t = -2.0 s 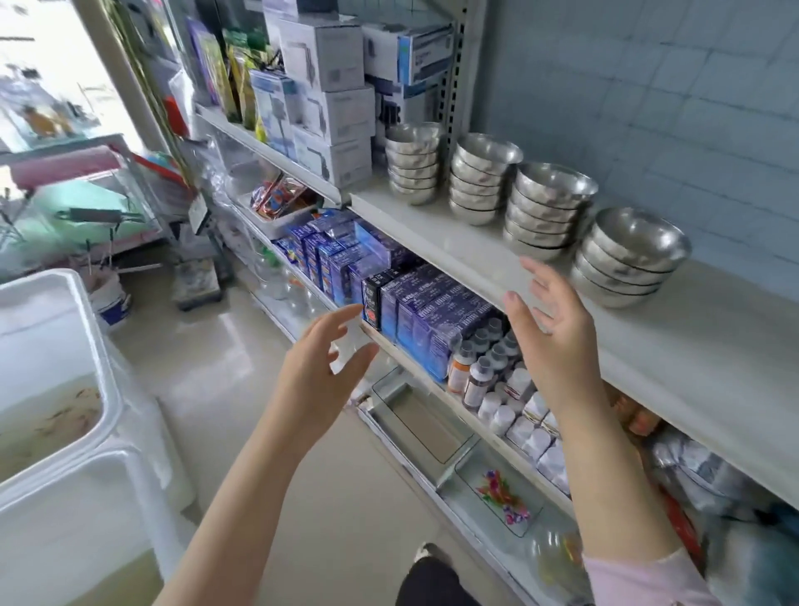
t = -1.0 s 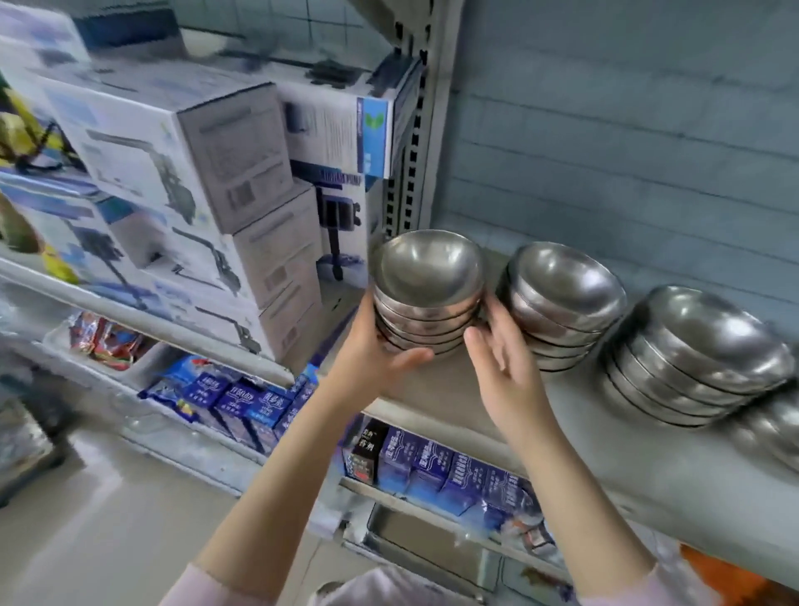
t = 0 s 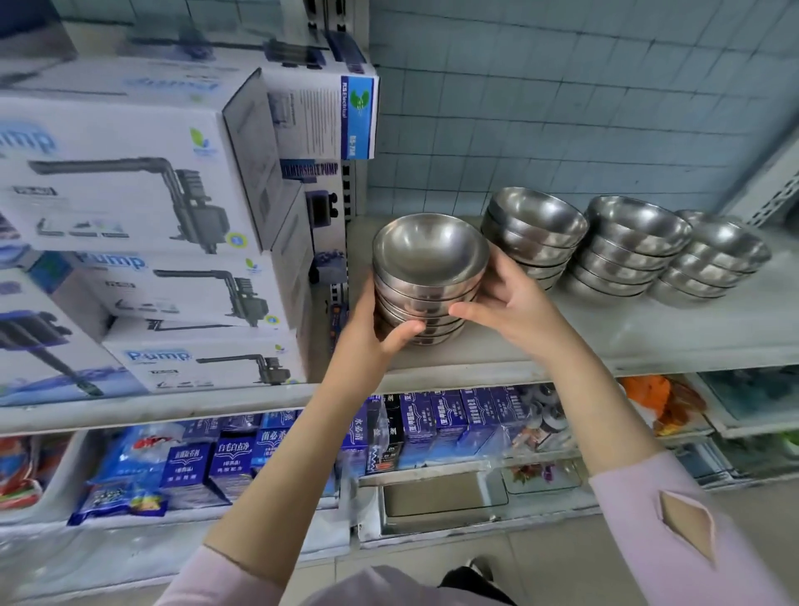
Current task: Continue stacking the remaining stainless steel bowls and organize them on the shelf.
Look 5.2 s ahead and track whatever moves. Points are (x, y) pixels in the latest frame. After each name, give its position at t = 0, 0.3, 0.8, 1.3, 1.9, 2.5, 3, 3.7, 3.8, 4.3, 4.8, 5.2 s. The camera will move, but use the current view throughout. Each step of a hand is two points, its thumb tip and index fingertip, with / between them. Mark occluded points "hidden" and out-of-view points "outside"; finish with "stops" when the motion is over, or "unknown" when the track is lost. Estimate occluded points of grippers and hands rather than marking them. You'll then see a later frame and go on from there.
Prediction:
stack of small steel bowls: (428, 275) (431, 277) (430, 277) (458, 282) outside outside outside outside outside outside outside outside
left hand: (421, 321)/(382, 263) (419, 315)/(377, 256) (426, 323)/(380, 261) (448, 357)/(403, 276) outside/(796, 409) outside outside outside outside outside outside outside
right hand: (451, 314)/(463, 243) (454, 309)/(464, 243) (451, 313)/(464, 242) (520, 279)/(501, 247) outside outside outside outside outside outside outside outside

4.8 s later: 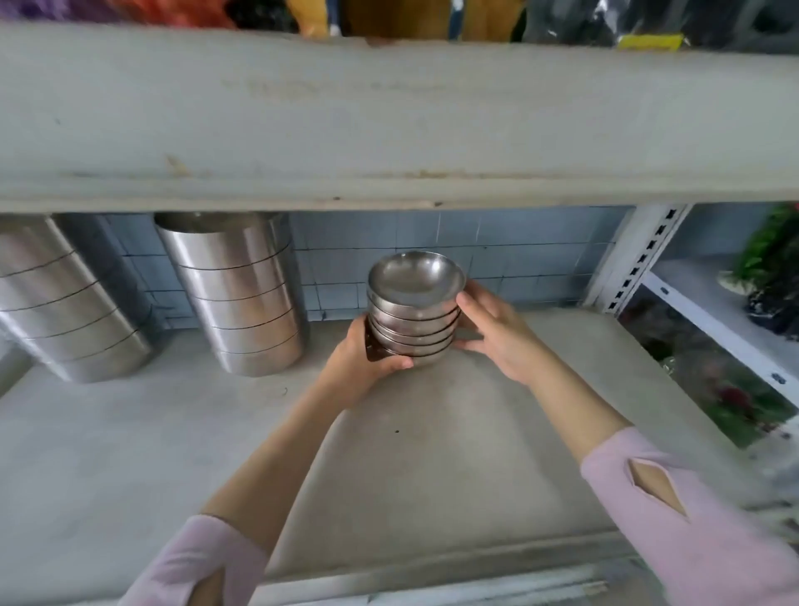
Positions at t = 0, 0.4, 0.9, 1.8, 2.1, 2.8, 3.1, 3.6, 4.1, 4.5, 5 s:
left hand: (413, 362)/(377, 318) (415, 347)/(382, 310) (432, 334)/(386, 295) (414, 337)/(356, 303) (331, 448)/(315, 412) unknown
right hand: (453, 294)/(441, 279) (434, 323)/(440, 270) (429, 321)/(436, 280) (442, 319)/(464, 277) (477, 407)/(477, 368) outside outside outside outside outside outside

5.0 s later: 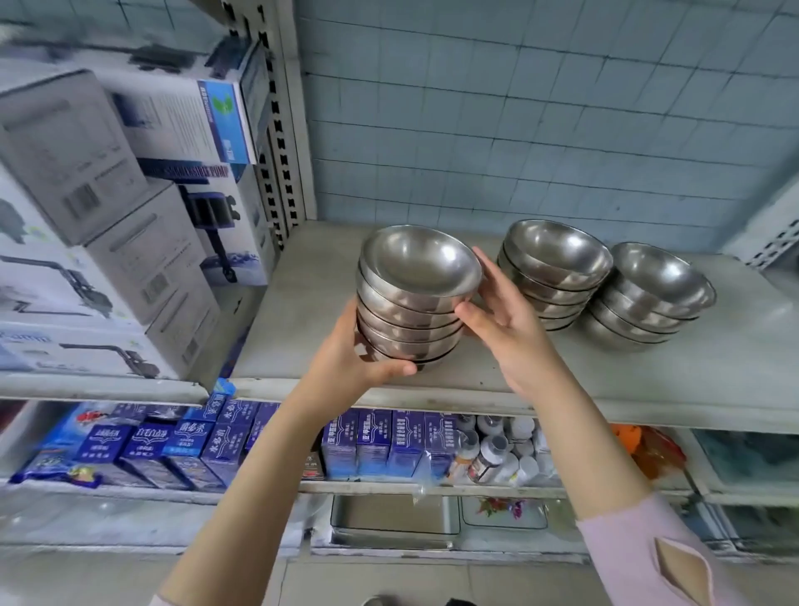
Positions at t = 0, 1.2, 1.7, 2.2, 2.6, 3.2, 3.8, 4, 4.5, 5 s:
stack of small steel bowls: (415, 295) outside outside outside outside outside outside outside outside outside
left hand: (416, 369)/(388, 306) outside outside outside outside outside outside outside outside outside
right hand: (453, 311)/(467, 254) outside outside outside outside outside outside outside outside outside

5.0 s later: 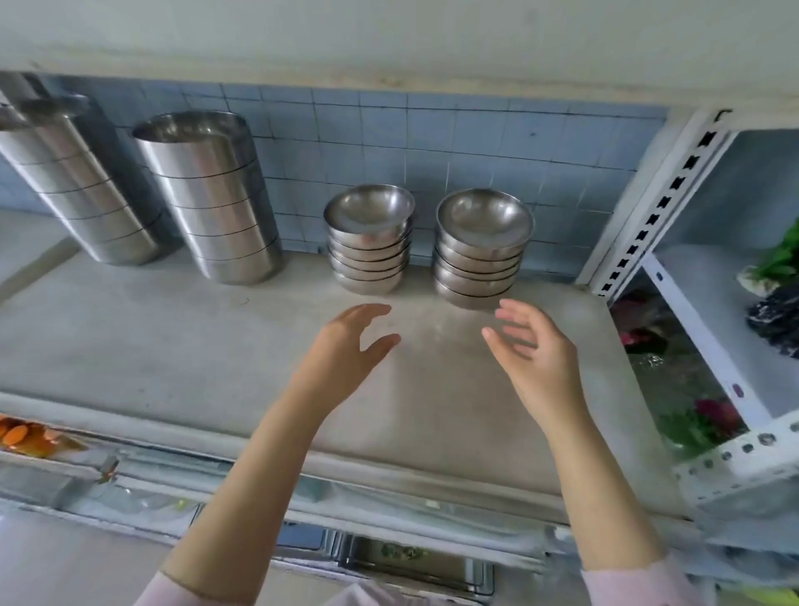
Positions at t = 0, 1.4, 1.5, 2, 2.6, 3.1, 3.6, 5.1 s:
left hand: (395, 339)/(388, 310) outside outside outside outside outside outside outside
right hand: (485, 333)/(497, 305) outside outside outside outside outside outside outside

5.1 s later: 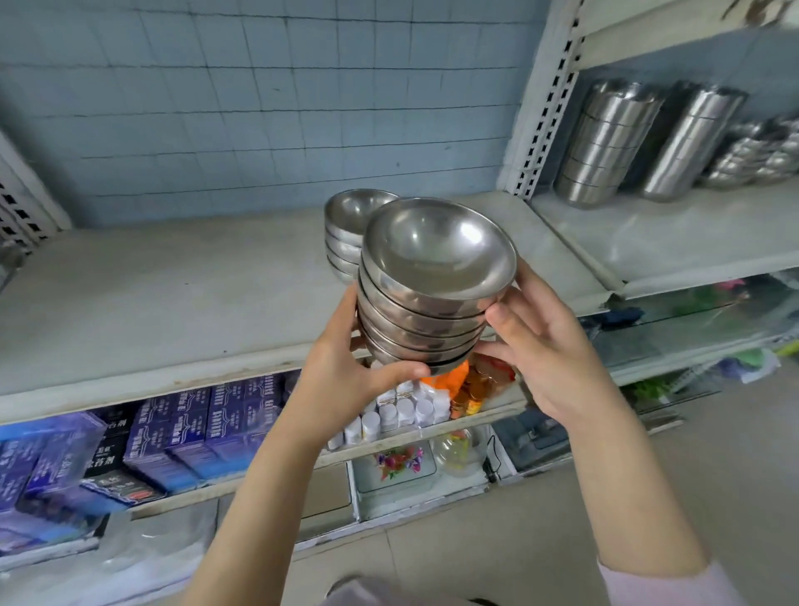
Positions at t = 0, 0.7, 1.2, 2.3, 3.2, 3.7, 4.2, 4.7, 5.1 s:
stack of small steel bowls: (431, 284) outside outside outside outside stops
left hand: (431, 371)/(388, 286) outside outside outside outside/(788, 161) outside outside outside (755, 381)/(720, 361)
right hand: (483, 307)/(490, 244) outside outside outside outside outside outside outside (731, 277)/(703, 246)

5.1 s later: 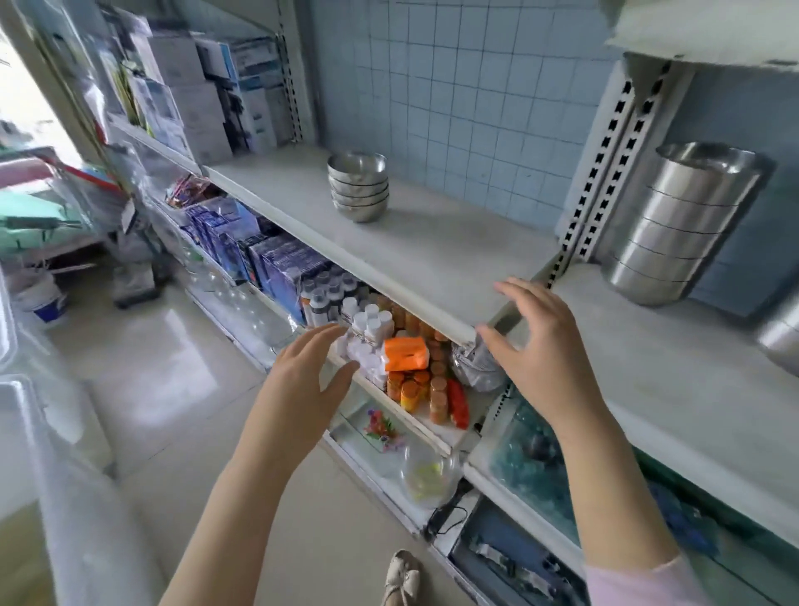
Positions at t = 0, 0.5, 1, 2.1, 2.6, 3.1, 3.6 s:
stack of small steel bowls: (358, 185) (358, 185) (361, 182) (396, 190) (675, 383) outside outside
left hand: (353, 365)/(345, 325) (313, 219)/(301, 197) (334, 184)/(339, 163) (359, 197)/(382, 163) (606, 395)/(656, 321) outside outside
right hand: (481, 324)/(495, 286) (381, 195)/(393, 173) (353, 186)/(386, 167) (374, 185)/(438, 171) (648, 415)/outside outside unknown

